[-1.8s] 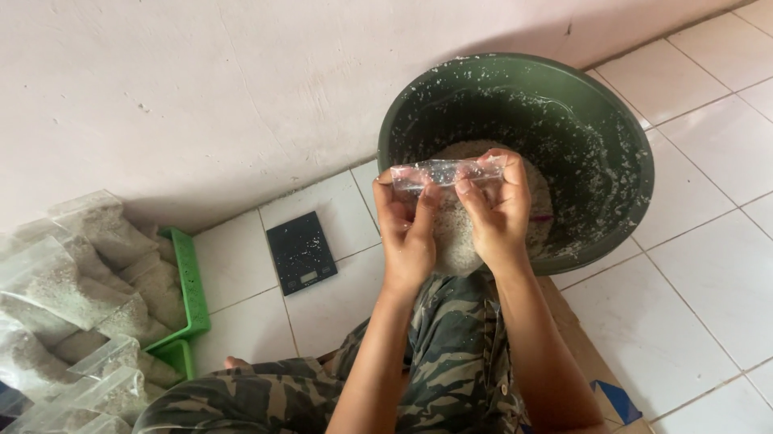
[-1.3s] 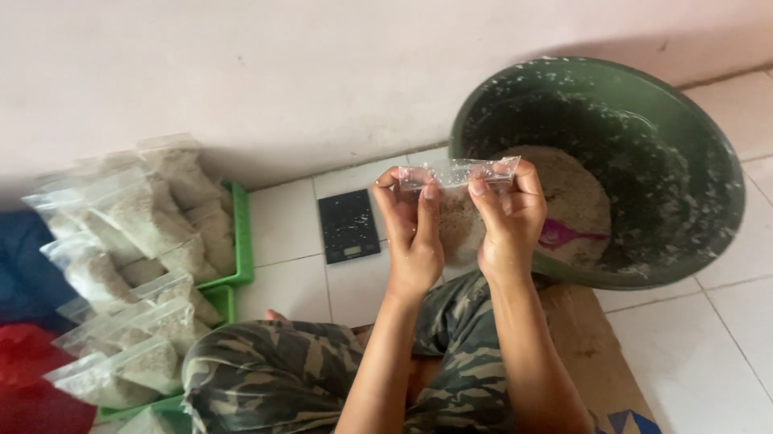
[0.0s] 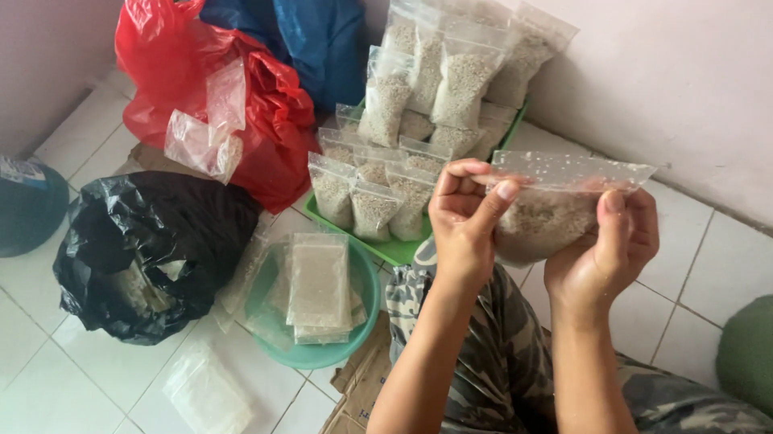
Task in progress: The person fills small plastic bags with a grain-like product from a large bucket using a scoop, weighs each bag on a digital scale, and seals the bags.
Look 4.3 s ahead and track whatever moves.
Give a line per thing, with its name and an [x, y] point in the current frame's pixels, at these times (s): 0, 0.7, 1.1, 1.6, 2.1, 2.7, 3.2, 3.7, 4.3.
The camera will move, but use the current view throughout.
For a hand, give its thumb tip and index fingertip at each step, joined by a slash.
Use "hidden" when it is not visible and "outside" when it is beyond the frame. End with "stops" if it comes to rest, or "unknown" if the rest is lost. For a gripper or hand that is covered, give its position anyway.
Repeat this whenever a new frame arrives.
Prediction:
clear zip bag of grain: [553, 207] [421, 123] [422, 89] [429, 83] [423, 94] stops
clear zip bag: [319, 283] [319, 283] [319, 283] [319, 283] [319, 283] [319, 283] [319, 283] [319, 283] [319, 266]
left hand: [512, 186]/[487, 172] [447, 167]/[371, 106] [435, 117]/[383, 63] [456, 121]/[400, 79] [634, 233]/[612, 179] outside outside [562, 324]/[529, 266] [352, 235]/[284, 227]
right hand: [611, 199]/[607, 202] [452, 97]/[455, 106] [446, 73]/[452, 72] [468, 129]/[472, 116] [642, 215]/[606, 196] outside outside [572, 296]/[561, 258] [522, 292]/[518, 274]

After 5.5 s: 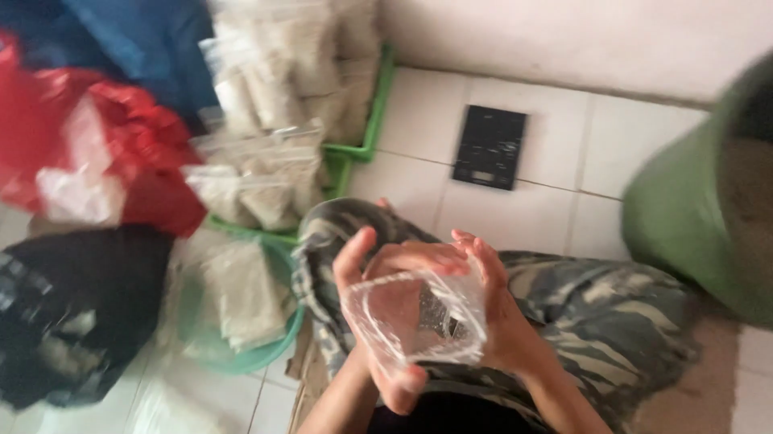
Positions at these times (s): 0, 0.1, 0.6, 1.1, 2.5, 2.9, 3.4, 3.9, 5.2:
clear zip bag: [419, 316] [504, 344] [706, 378] outside outside outside outside outside outside
magenta plastic scoop: [758, 252] [758, 252] [758, 252] [758, 252] hidden hidden hidden outside outside
left hand: [412, 379]/[362, 232] [546, 416]/[492, 266] outside outside outside outside outside outside outside
right hand: [425, 351]/[484, 246] [513, 278]/[528, 248] [664, 304]/[676, 269] outside [732, 170]/[734, 177] [707, 172]/[703, 165] [722, 219]/[709, 227] outside outside

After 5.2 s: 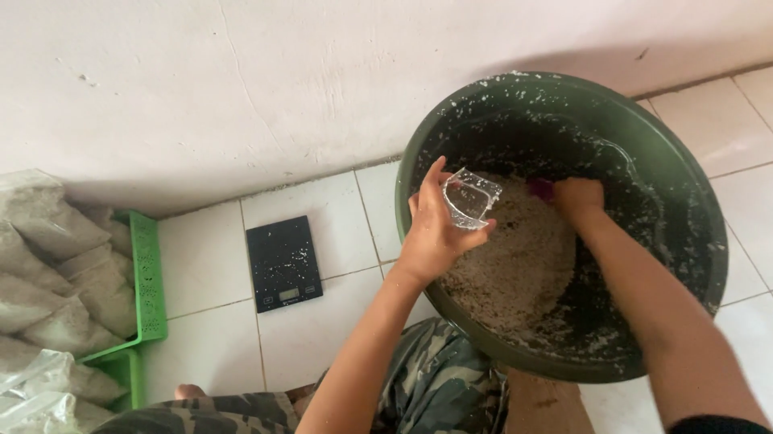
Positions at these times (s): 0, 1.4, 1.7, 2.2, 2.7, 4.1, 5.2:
clear zip bag: [469, 200] [515, 226] [522, 231] [505, 223] [476, 199] [482, 205] [476, 207]
magenta plastic scoop: [540, 189] [603, 221] [541, 227] [550, 216] hidden [561, 210] [491, 201]
left hand: [494, 227]/[440, 161] [527, 258]/[502, 188] [518, 267]/[503, 192] [521, 259]/[494, 187] [491, 236]/[461, 169] [492, 232]/[469, 169] [489, 246]/[468, 175]
right hand: [562, 198]/[566, 204] [652, 225]/[636, 226] [564, 213]/[599, 245] [611, 244]/[627, 263] [582, 201]/[584, 209] [610, 215]/[603, 231] [519, 197]/[531, 217]

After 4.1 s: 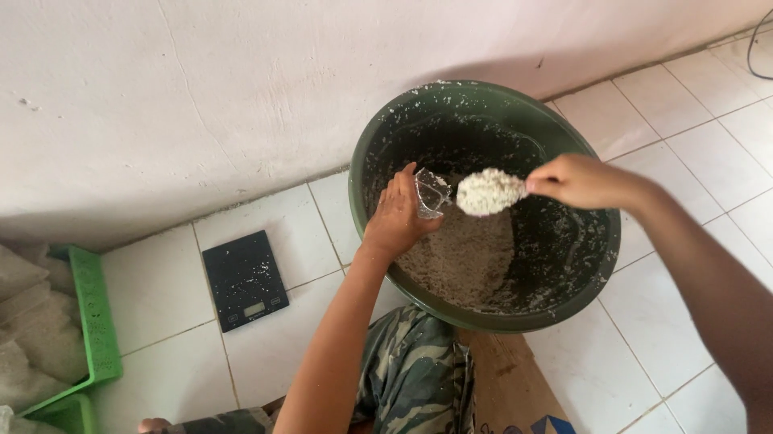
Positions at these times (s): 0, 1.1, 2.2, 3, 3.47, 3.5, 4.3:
clear zip bag: [431, 195] [426, 198] [439, 216] [450, 221] [448, 224] [449, 223] [453, 213]
magenta plastic scoop: [495, 192] [443, 182] [522, 261] stops
left hand: [442, 218]/[416, 165] [442, 231]/[415, 171] [415, 199]/[427, 175] [446, 209]/[461, 175] [431, 196]/[435, 194] [429, 195]/[433, 193] [425, 172]/[434, 167]
right hand: [533, 190]/[530, 205] [459, 180]/[470, 196] [465, 203]/[468, 199] [461, 215]/[462, 219] [470, 212]/[468, 215] [471, 211]/[469, 214] [476, 204]/[471, 206]

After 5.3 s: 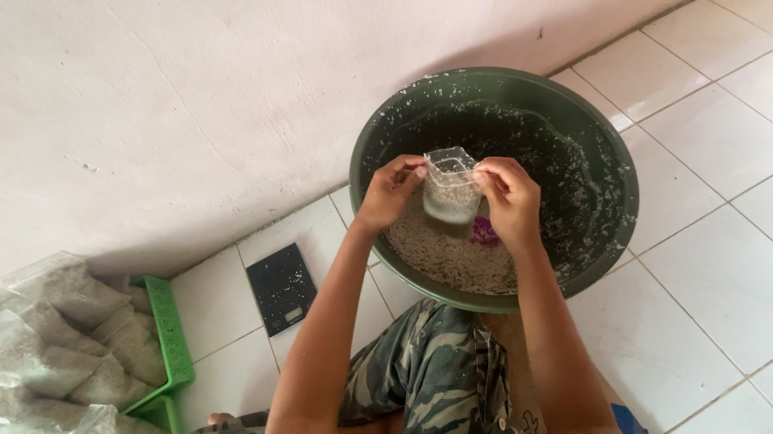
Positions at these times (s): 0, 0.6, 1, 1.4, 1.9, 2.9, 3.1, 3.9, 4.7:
clear zip bag: [451, 190] [453, 185] [439, 166] [424, 158] [427, 158] [452, 178] [454, 179] [450, 178] [444, 170]
magenta plastic scoop: [486, 230] [486, 230] [486, 230] [491, 227] [480, 204] [520, 95] [489, 91] [463, 123] [522, 89]
left hand: [423, 170]/[428, 160] [472, 232]/[434, 163] [455, 220]/[439, 173] [451, 212]/[417, 164] [450, 211]/[414, 163] [453, 229]/[450, 184] [455, 228]/[452, 184] [452, 225]/[446, 181] [449, 219]/[437, 171]
right hand: [478, 172]/[479, 171] [489, 148]/[492, 145] [489, 113]/[487, 104] [507, 225]/[512, 224] [503, 206]/[501, 199] [576, 86]/[566, 87] [541, 73]/[532, 75] [493, 109]/[491, 110] [571, 73]/[566, 77]

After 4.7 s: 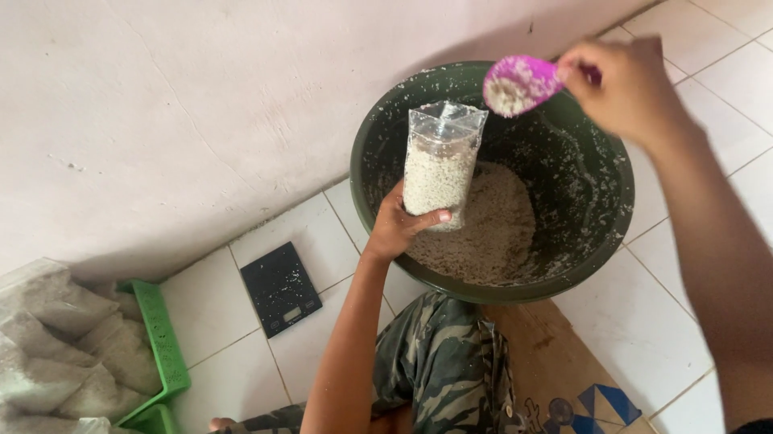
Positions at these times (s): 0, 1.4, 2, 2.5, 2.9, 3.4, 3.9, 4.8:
clear zip bag: [441, 166] [478, 203] [480, 223] [486, 206] [514, 191] [447, 209] [262, 269] [251, 280]
magenta plastic scoop: [521, 84] hidden hidden hidden [474, 217] stops
left hand: [447, 215]/[434, 167] [439, 170]/[444, 172] [482, 161]/[514, 152] [471, 164]/[475, 153] [438, 179]/[458, 149] [407, 178]/[413, 174] [207, 265]/[212, 262] [225, 285]/[225, 282]
right hand: [564, 69]/[559, 73] [513, 170]/[517, 168] [503, 182]/[507, 182] [507, 167]/[510, 164] [542, 156]/[542, 157] [477, 167]/[473, 167] [296, 232]/[297, 226] [266, 261]/[269, 259]

